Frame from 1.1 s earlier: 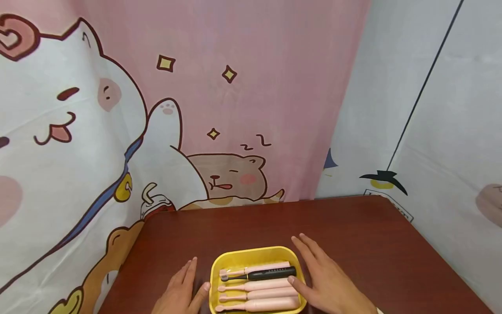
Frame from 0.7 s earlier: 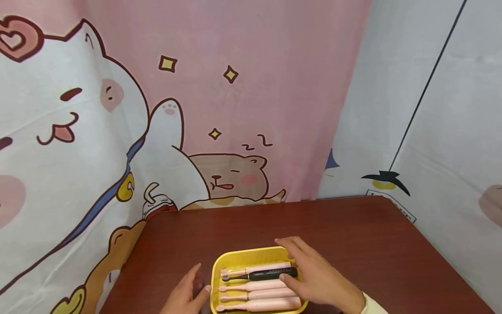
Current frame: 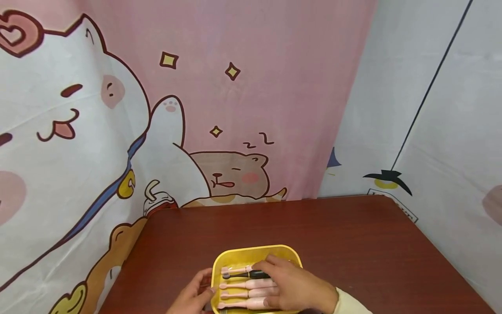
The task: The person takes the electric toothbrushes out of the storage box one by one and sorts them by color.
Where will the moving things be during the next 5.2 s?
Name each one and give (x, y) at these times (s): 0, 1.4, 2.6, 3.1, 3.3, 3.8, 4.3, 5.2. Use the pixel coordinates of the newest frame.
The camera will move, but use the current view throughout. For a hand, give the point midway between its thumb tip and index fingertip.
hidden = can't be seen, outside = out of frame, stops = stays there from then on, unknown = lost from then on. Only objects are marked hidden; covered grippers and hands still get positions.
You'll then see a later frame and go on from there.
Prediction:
pink electric toothbrush: (256, 304) (251, 303) (260, 270) (264, 245) (269, 230) (278, 212) (276, 202) (271, 202)
right hand: (263, 287) (249, 309) (259, 272) (266, 246) (274, 230) (285, 210) (283, 199) (277, 199)

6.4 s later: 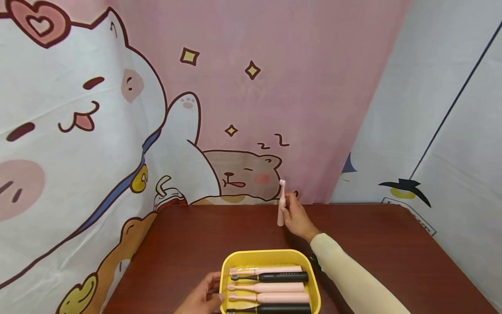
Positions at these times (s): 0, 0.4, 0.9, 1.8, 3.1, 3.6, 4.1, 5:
black electric toothbrush: (272, 309) (272, 309) (272, 309) (272, 309) (264, 310) (264, 312) (266, 310) (296, 250)
right hand: (288, 203) (294, 200) (299, 206) (267, 284) outside outside outside (299, 250)

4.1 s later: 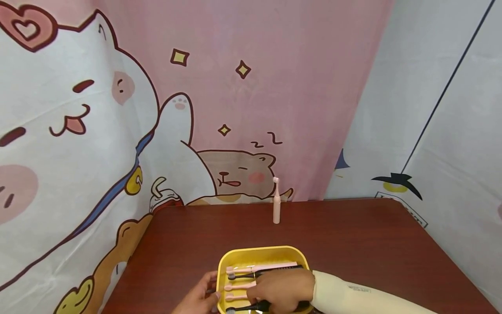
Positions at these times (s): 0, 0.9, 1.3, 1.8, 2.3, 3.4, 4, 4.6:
black electric toothbrush: (263, 306) (290, 246) (305, 232) (319, 225) (337, 226) (388, 228) stops
right hand: (268, 311) (293, 246) (310, 231) (323, 222) (342, 222) (394, 222) (399, 225) (399, 225)

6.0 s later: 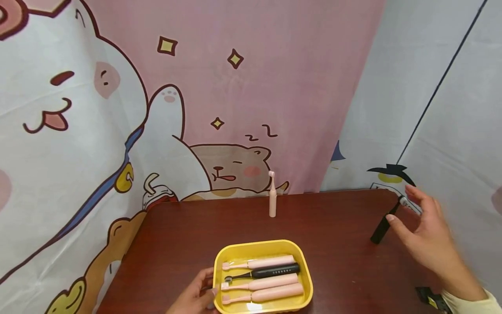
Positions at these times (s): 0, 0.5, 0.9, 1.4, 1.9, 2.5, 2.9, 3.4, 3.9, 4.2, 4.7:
pink electric toothbrush: (266, 294) (266, 294) (266, 294) (266, 294) (260, 297) (262, 301) (263, 298) (264, 285) (267, 249) (273, 231) (286, 205)
right hand: (404, 200) (317, 224) (277, 264) (264, 295) (257, 301) (260, 305) (264, 302) (266, 289) (269, 253) (274, 232) (289, 206)

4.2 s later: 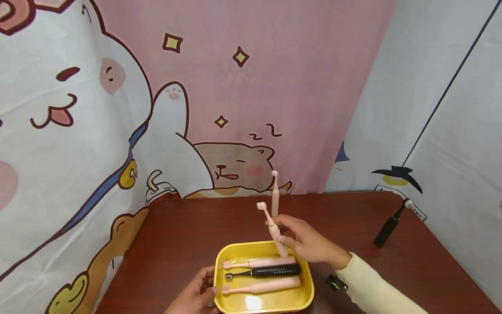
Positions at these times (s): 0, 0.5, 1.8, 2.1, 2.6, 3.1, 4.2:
pink electric toothbrush: (275, 231) (289, 206) (291, 196) stops
right hand: (276, 233) (292, 206) (295, 194) (295, 195) (295, 195) (294, 195) (301, 193)

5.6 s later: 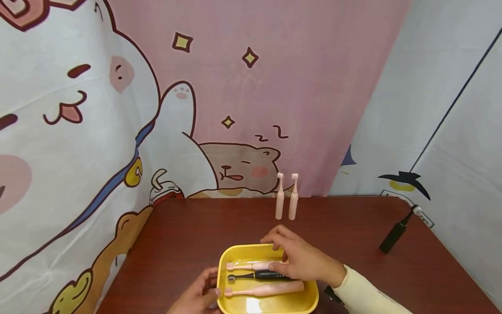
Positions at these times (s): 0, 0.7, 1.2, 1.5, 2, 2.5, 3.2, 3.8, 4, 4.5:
pink electric toothbrush: (268, 290) (263, 291) (263, 291) (263, 292) (263, 296) (264, 294) (273, 254) (292, 220) (297, 214) (310, 201)
right hand: (271, 256) (267, 287) (267, 291) (268, 299) (267, 300) (262, 299) (277, 258) (297, 223) (302, 217) (316, 203)

